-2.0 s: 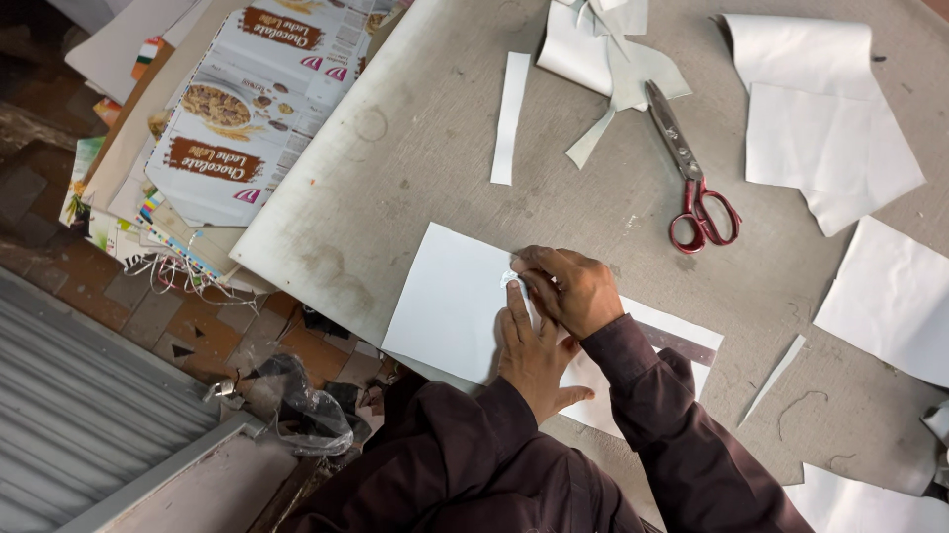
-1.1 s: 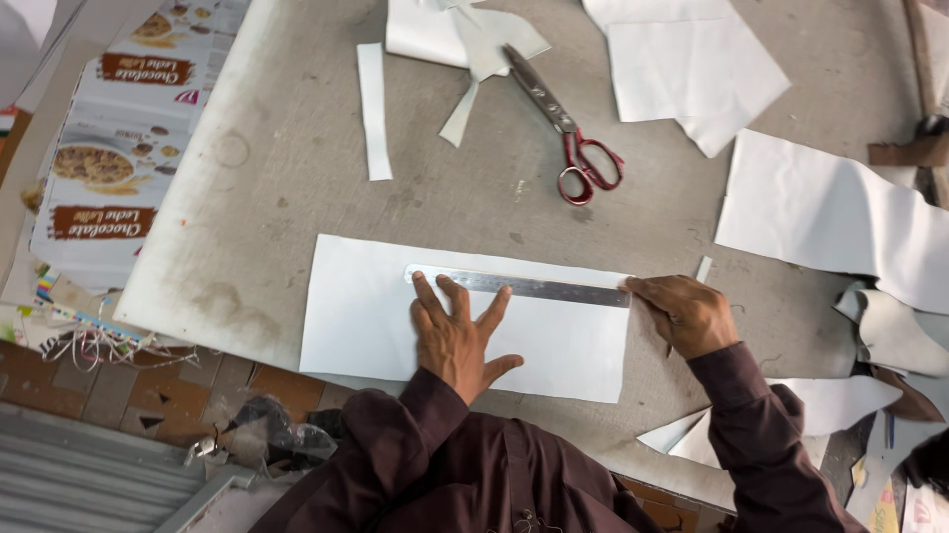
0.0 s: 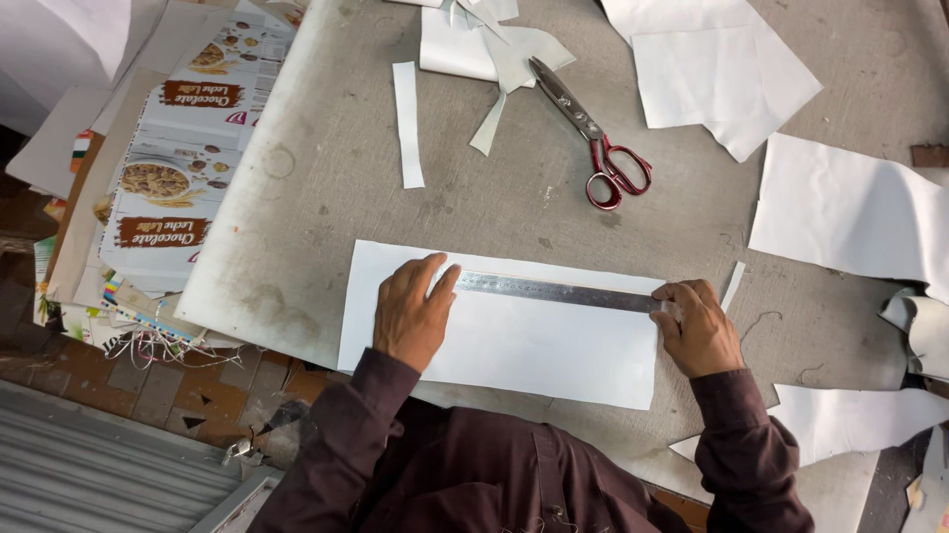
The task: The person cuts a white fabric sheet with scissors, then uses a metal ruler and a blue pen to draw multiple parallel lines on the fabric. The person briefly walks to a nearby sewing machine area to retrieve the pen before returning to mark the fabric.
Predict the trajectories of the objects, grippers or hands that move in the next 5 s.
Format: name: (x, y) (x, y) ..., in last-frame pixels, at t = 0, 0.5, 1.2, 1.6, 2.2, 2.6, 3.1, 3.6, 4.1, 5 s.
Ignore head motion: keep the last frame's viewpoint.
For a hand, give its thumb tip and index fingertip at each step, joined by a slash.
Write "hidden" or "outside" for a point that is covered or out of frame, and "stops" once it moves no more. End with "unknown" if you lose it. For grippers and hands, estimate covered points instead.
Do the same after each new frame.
metal ruler: (552, 293) (473, 295) (445, 282) (447, 281) (446, 279) (445, 278) (445, 279) (444, 273) (495, 274) (449, 273)
orange tailor's chalk: hidden hidden hidden hidden hidden hidden hidden (559, 274) (381, 246) (621, 279)
left hand: (452, 298)/(455, 268) (373, 286)/(368, 274) (360, 285)/(346, 261) (359, 284)/(346, 260) (361, 281)/(347, 256) (360, 277)/(347, 254) (367, 281)/(378, 272) (469, 333)/(452, 273) (484, 339)/(454, 282) (465, 332)/(450, 273)
right hand: (657, 315)/(662, 296) (586, 310)/(589, 305) (549, 308)/(557, 288) (550, 307)/(558, 290) (550, 307)/(557, 290) (549, 306)/(556, 290) (549, 305)/(557, 290) (551, 289)/(546, 252) (389, 252)/(393, 232) (627, 279)/(629, 257)

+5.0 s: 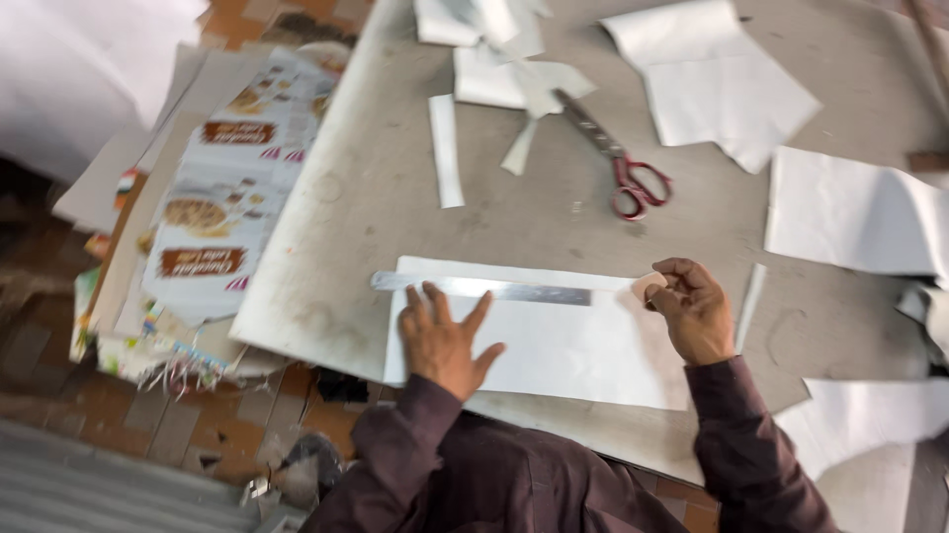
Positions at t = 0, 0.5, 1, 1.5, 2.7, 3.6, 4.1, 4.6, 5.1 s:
metal ruler: (483, 289) (465, 289) (619, 314) (652, 371) (672, 386) (628, 409) (640, 407) stops
orange tailor's chalk: (648, 287) (665, 347) (681, 404) (679, 473) (763, 509) (667, 525) stops
left hand: (502, 344)/(484, 289) (510, 350)/(503, 339) (486, 314)/(481, 305) (631, 359)/(643, 319) (680, 396)/(703, 357) (650, 370)/(645, 332) (644, 391)/(651, 328) (648, 396)/(651, 330) (650, 397)/(652, 331)
right hand: (654, 287)/(654, 266) (548, 302)/(563, 280) (651, 402)/(658, 406) (638, 460)/(650, 473) (726, 486)/(723, 473) (640, 502)/(623, 504) (633, 496)/(618, 501) (639, 497)/(624, 504) (638, 498)/(624, 506)

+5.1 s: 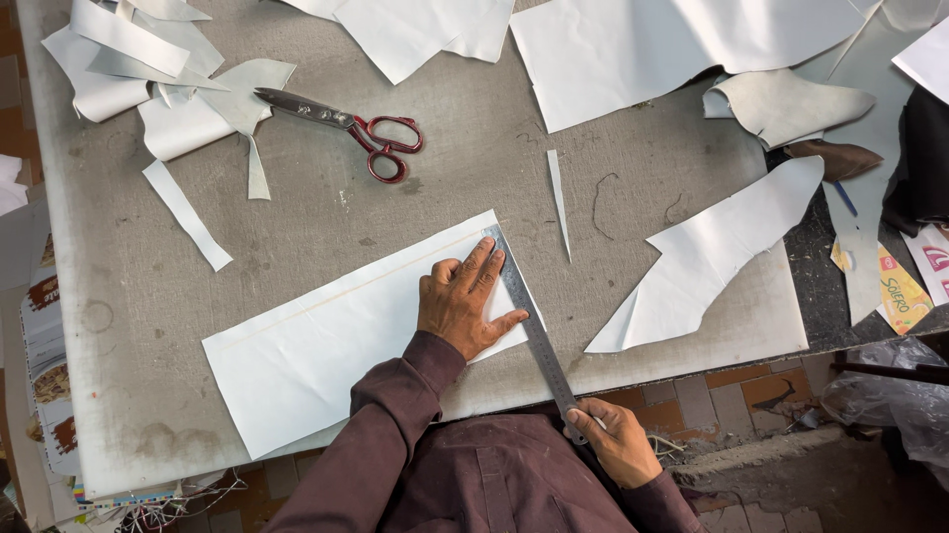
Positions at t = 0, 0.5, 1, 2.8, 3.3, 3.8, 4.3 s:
metal ruler: (535, 330) (534, 331) (539, 340) hidden (573, 343) stops
orange tailor's chalk: (599, 422) (599, 422) (629, 416) hidden (806, 260) stops
right hand: (571, 414)/(568, 425) (571, 412)/(567, 425) (592, 408)/(602, 407) outside outside outside outside

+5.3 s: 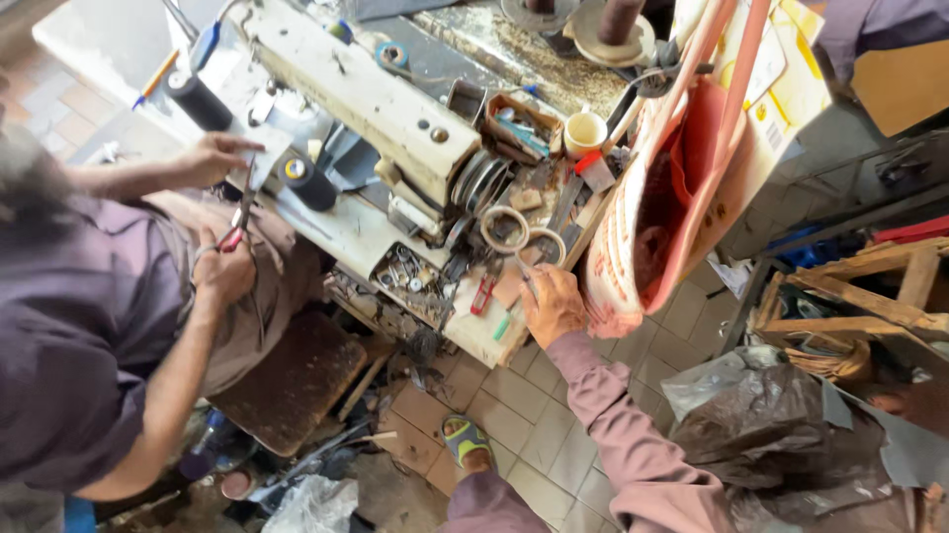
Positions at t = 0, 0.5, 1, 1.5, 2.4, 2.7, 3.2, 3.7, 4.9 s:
teal pen-style utility knife: (522, 136) (511, 132) (534, 137) outside outside outside hidden outside hidden
right hand: (524, 288)/(530, 270) (536, 148)/(536, 143) (537, 163)/(539, 151) outside outside outside outside outside outside

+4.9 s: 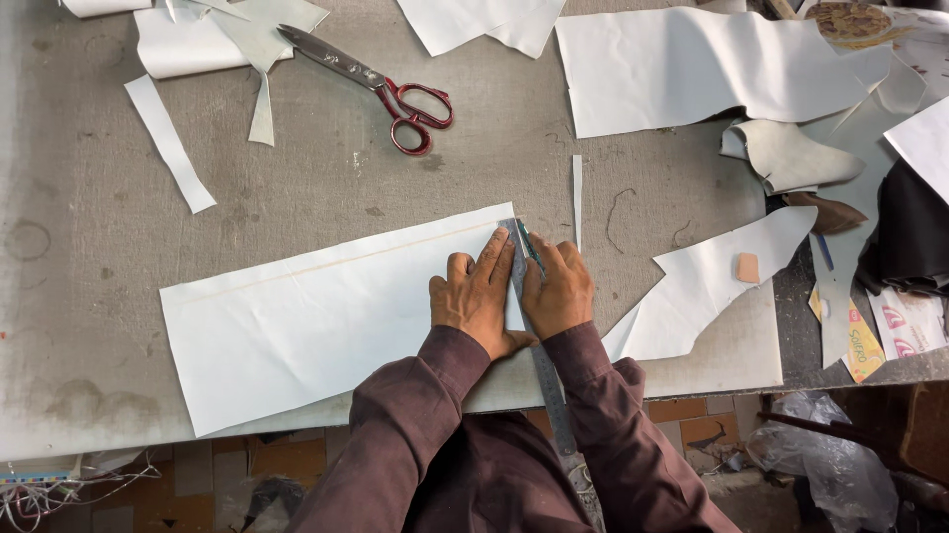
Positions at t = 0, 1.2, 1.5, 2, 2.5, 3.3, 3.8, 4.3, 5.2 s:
metal ruler: (534, 341) (530, 321) (535, 330) (533, 345) (528, 341) (538, 334) (536, 342) (534, 343) (531, 331)
teal pen-style utility knife: (528, 244) (542, 322) (557, 361) (532, 264) (530, 269) (593, 339) (531, 253) (527, 250) (542, 319)
left hand: (529, 354)/(501, 244) (528, 348)/(503, 241) (534, 350)/(503, 236) (519, 343)/(505, 239) (511, 338)/(504, 238) (534, 346)/(504, 237) (528, 344)/(503, 237) stops
right hand: (533, 262)/(535, 236) (551, 355)/(551, 317) (571, 397)/(566, 359) (536, 281)/(538, 254) (539, 295)/(538, 268) (594, 357)/(591, 325) (536, 272)/(536, 242) (534, 269)/(534, 241) (553, 354)/(551, 316)

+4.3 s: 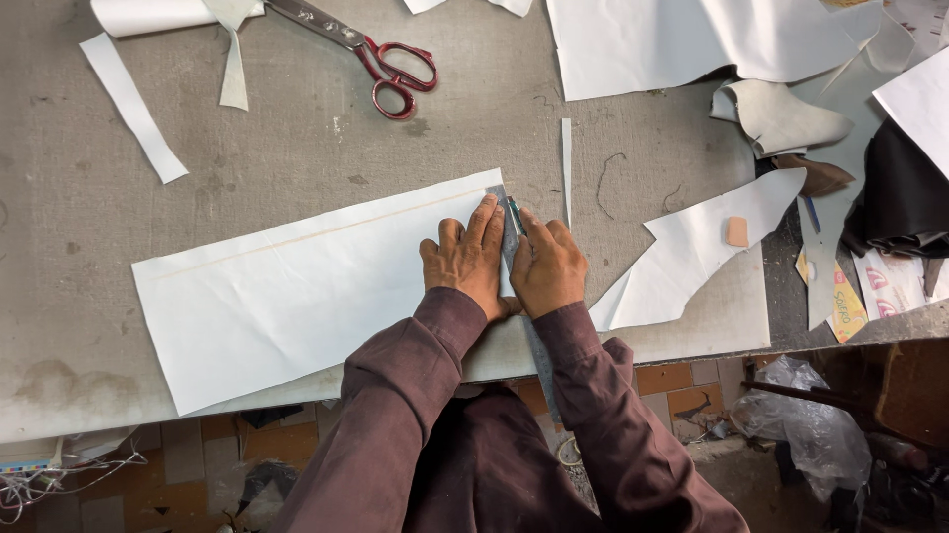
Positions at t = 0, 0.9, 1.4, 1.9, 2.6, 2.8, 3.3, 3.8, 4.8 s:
metal ruler: (526, 314) (522, 302) (527, 301) (520, 303) (509, 303) stops
teal pen-style utility knife: (517, 221) (533, 290) (560, 290) (603, 301) (561, 390) (559, 389) (554, 388) (555, 390) (588, 379)
left hand: (518, 316)/(494, 208) (519, 315)/(489, 207) (523, 313)/(492, 204) (514, 315)/(507, 217) (504, 321)/(499, 219) stops
right hand: (525, 240)/(524, 211) (545, 325)/(543, 287) (567, 316)/(564, 286) (595, 311)/(619, 277) (537, 399)/(535, 389) (534, 398)/(532, 389) (531, 397)/(528, 390) (530, 399)/(527, 392) (589, 391)/(582, 377)

